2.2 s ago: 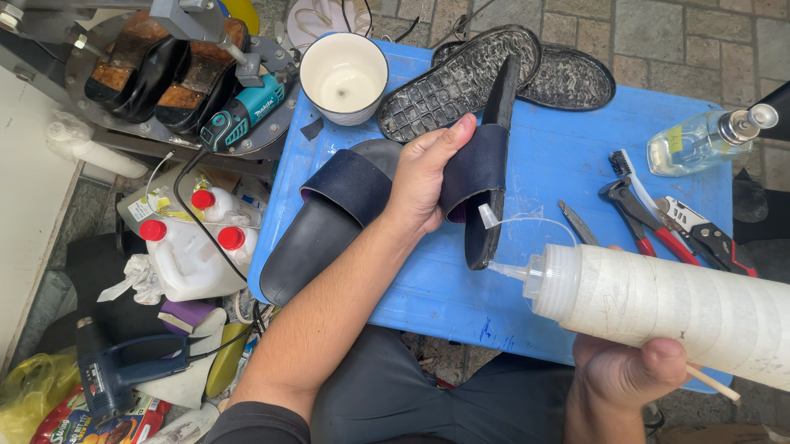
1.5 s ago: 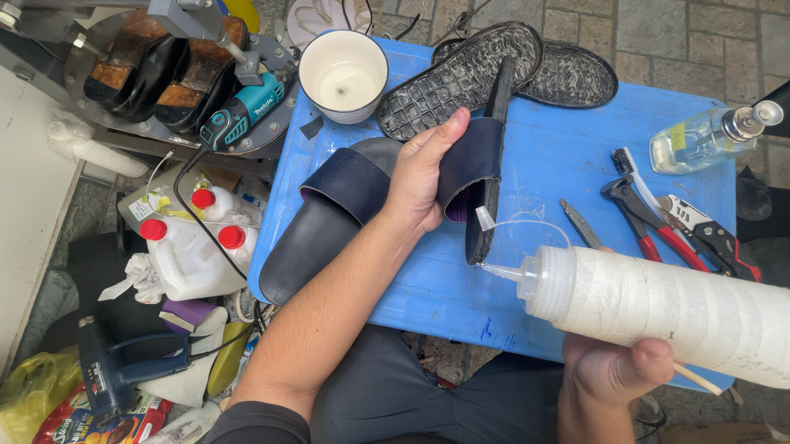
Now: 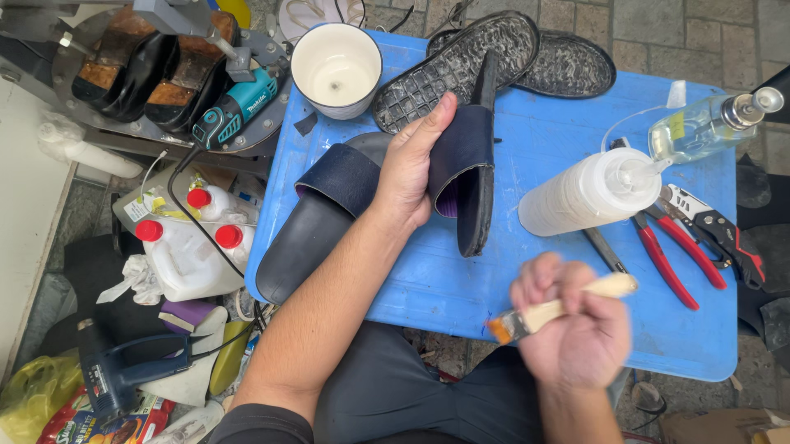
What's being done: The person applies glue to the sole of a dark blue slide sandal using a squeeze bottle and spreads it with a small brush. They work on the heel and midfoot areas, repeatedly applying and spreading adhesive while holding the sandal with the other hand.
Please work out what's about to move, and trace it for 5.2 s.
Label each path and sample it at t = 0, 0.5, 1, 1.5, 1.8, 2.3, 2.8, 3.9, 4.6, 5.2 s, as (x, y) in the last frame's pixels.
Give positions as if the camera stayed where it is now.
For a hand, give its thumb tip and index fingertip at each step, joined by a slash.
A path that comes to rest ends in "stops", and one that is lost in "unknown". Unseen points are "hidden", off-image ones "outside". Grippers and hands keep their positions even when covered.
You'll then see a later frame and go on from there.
dark blue slide sandal: (473, 158) (478, 160) (477, 160) (474, 159) (472, 159) (471, 158) (469, 157) (476, 157) (537, 197) (492, 274)
small wooden-handled brush: (558, 308) (579, 292) (561, 310) (544, 323) (538, 319) (533, 316) (526, 314) (539, 320) (690, 334) (684, 324)
left hand: (444, 103)/(468, 118) (455, 106)/(476, 126) (455, 106)/(474, 127) (453, 106)/(474, 122) (450, 105)/(472, 121) (447, 103)/(471, 120) (447, 104)/(472, 122) (446, 103)/(471, 121) (495, 206)/(490, 163) (467, 292)/(459, 240)
right hand: (597, 291)/(571, 306) (559, 277)/(580, 267) (539, 288)/(556, 285) (526, 309)/(540, 303) (518, 307)/(534, 301) (516, 306)/(529, 302) (515, 305)/(519, 304) (517, 309)/(539, 308) (673, 336)/(698, 317) (676, 328)/(674, 307)

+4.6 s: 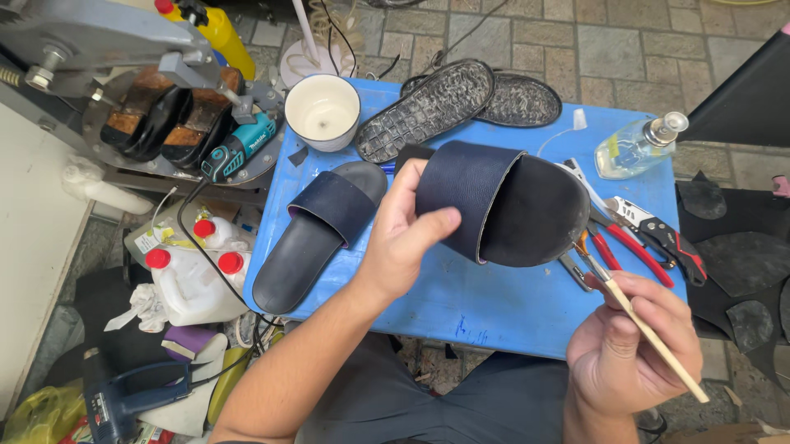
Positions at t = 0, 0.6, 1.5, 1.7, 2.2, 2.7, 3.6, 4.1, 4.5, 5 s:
dark blue slide sandal: (491, 203) (460, 274) (429, 281) (429, 282) (424, 282) (446, 280) (394, 342) (405, 347) stops
white glue squeeze bottle: (539, 201) (539, 201) (539, 201) (539, 201) (539, 201) (539, 201) (539, 201) (537, 231) (608, 288) (617, 294)
small wooden-handled brush: (636, 319) (629, 310) (564, 322) (556, 330) (539, 344) (533, 319) (506, 291) (508, 291) (617, 330) (624, 337)
left hand: (456, 212)/(452, 178) (435, 289)/(432, 247) (410, 288)/(409, 261) (409, 284)/(410, 262) (401, 282)/(408, 263) (418, 326)/(382, 280) (376, 366)/(372, 316) (389, 378)/(381, 330) (394, 375)/(387, 329) (398, 375)/(389, 329)
right hand: (621, 322)/(641, 304) (623, 314)/(621, 297) (548, 316)/(554, 302) (538, 318)/(547, 304) (524, 343)/(530, 328) (553, 310)/(541, 302) (574, 238)/(477, 232) (573, 222)/(537, 203) (643, 317)/(605, 268) (634, 317)/(621, 278)

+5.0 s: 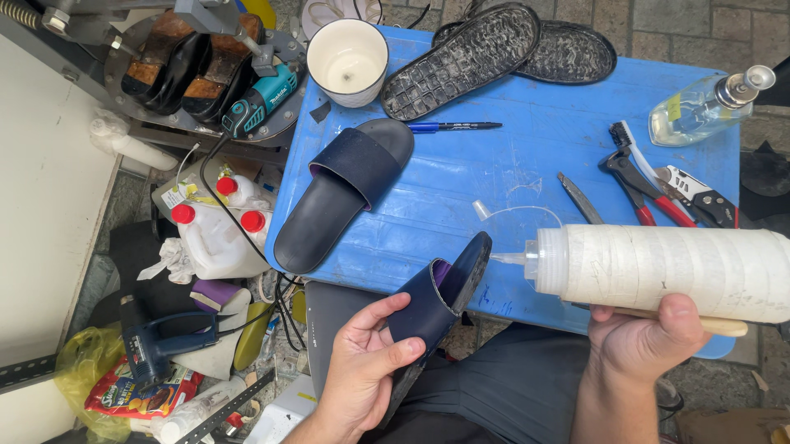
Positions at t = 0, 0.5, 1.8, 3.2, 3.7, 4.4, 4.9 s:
dark blue slide sandal: (430, 316) (430, 316) (424, 317) (419, 295) stops
white glue squeeze bottle: (667, 270) (659, 274) (636, 306) (574, 180) stops
small wooden-handled brush: (667, 319) (672, 326) (672, 360) (569, 262) (546, 268) (534, 301) (542, 302)
left hand: (417, 345)/(409, 298) (416, 344)/(410, 297) (410, 337)/(404, 294) (415, 336)/(400, 297) (419, 334)/(405, 294) stops
right hand: (681, 298)/(668, 255) (676, 302)/(663, 263) (655, 338)/(634, 278) (621, 258)/(576, 235) (525, 266)/(539, 250) (510, 295)/(523, 280) (518, 293)/(534, 283)

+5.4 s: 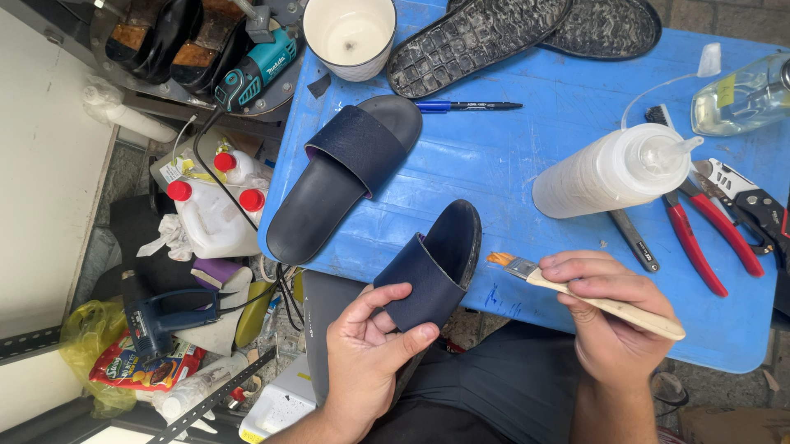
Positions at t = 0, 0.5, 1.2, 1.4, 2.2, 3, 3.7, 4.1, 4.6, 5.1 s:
dark blue slide sandal: (427, 284) (425, 281) (425, 282) (427, 282) (434, 297) (433, 296) (443, 301) (445, 303) (441, 297) (440, 289)
small wooden-handled brush: (583, 296) (566, 288) (557, 317) (555, 319) (554, 335) (545, 346) (554, 331) (550, 346) (548, 356) (518, 355)
left hand: (428, 329)/(411, 288) (429, 334)/(412, 294) (427, 332)/(413, 291) (427, 328)/(412, 285) (423, 318)/(412, 276) (421, 312)/(410, 273) (417, 302)/(415, 267) (409, 299)/(415, 266) (419, 303)/(415, 264) (425, 307)/(414, 263)
right hand: (556, 292)/(572, 284) (542, 286)/(557, 276) (532, 315)/(544, 305) (532, 317)/(543, 307) (531, 326)/(549, 318) (517, 330)/(535, 322) (534, 326)/(558, 319) (530, 337)/(551, 334) (522, 341)/(549, 339) (493, 339)/(510, 337)

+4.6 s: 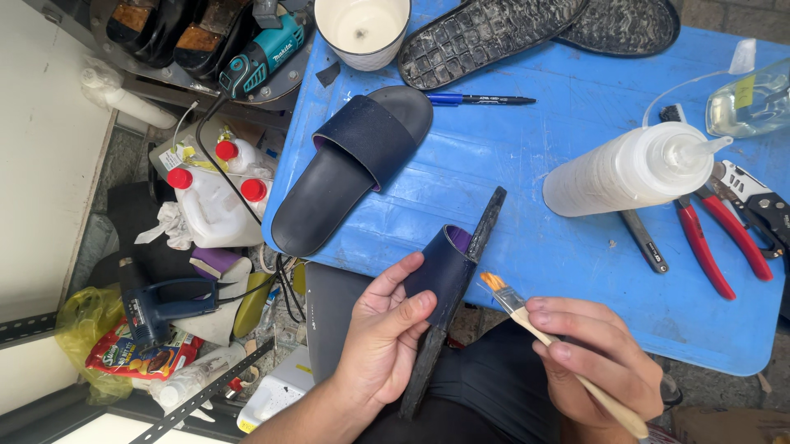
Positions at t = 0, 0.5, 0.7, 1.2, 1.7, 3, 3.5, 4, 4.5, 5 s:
dark blue slide sandal: (448, 291) (447, 283) (445, 280) (447, 276) (471, 273) (457, 247) (458, 248) (458, 240) (503, 267) (512, 269)
white glue squeeze bottle: (626, 170) (626, 170) (626, 170) (626, 170) (626, 170) (626, 170) (645, 166) (701, 200) stops
small wooden-handled brush: (562, 354) (531, 353) (522, 372) (551, 311) (521, 327) (586, 297) (591, 240) (703, 265) (676, 261) (683, 266)
left hand: (425, 297)/(422, 257) (433, 301)/(421, 256) (426, 293)/(419, 251) (410, 317)/(418, 263) (457, 344)/(479, 318) (478, 205)/(461, 137) (472, 197)/(457, 157) (462, 193)/(459, 157) (500, 261)/(496, 187) (501, 266)/(497, 190)
right hand: (535, 339)/(563, 337) (504, 335)/(523, 334) (494, 361)/(511, 357) (532, 322)/(523, 300) (493, 343)/(502, 288) (641, 240)/(604, 260) (660, 181)/(615, 156) (767, 248)/(704, 194) (727, 228)/(700, 188) (699, 233)/(726, 182)

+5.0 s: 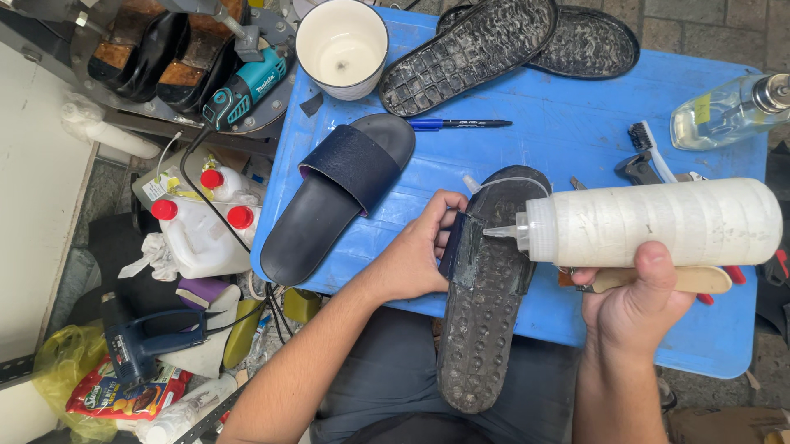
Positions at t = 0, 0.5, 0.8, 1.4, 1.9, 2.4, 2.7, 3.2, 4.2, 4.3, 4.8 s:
dark blue slide sandal: (489, 286) (489, 287) (488, 286) (488, 285) (487, 284) (481, 285) (468, 277) (463, 277) (466, 280) stops
white glue squeeze bottle: (652, 223) (645, 225) (639, 236) (636, 257) (596, 216) (617, 161) (616, 146) stops
small wooden-handled brush: (644, 279) (641, 279) (643, 291) (646, 313) (595, 274) (572, 240) (588, 246) (563, 433) hidden hidden (613, 240)
left hand: (478, 284)/(472, 210) (478, 284)/(472, 211) (479, 282)/(470, 208) (473, 283)/(468, 207) (472, 279)/(467, 206) (467, 278)/(467, 206) (456, 272)/(454, 200) stops
right hand: (655, 248)/(678, 198) (639, 242)/(688, 196) (635, 257)/(645, 226) (645, 286)/(653, 238) (674, 226)/(608, 212) (644, 175)/(582, 160) (664, 188)/(582, 182) (719, 338)/(645, 349) (779, 380)/(740, 360) (771, 376)/(747, 355) (578, 249)/(630, 233)

